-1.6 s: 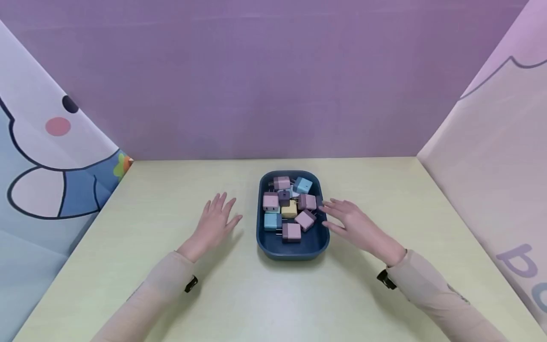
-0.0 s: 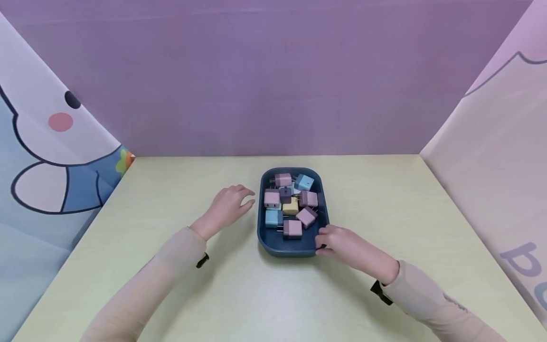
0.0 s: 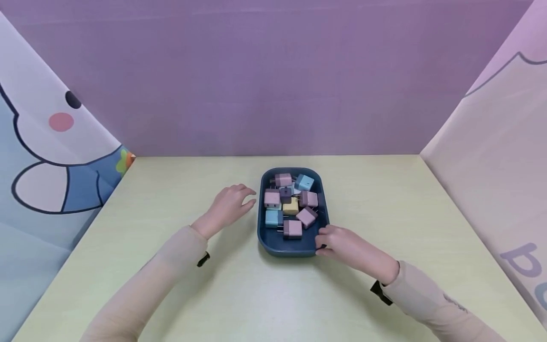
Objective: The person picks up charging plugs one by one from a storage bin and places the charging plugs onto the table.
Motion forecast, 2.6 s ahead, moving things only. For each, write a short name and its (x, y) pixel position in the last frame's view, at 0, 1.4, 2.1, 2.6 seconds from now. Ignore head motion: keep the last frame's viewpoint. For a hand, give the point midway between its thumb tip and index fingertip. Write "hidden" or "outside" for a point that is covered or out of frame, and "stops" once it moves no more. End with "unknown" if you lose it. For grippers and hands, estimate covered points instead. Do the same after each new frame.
left hand: (253, 198) (279, 197) stops

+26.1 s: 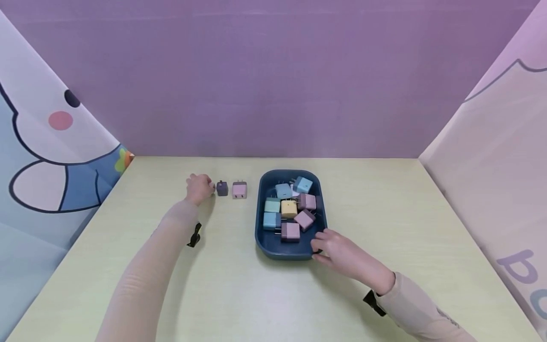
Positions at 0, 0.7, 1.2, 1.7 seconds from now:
left hand: (209, 185) (207, 183) (213, 180) (231, 182)

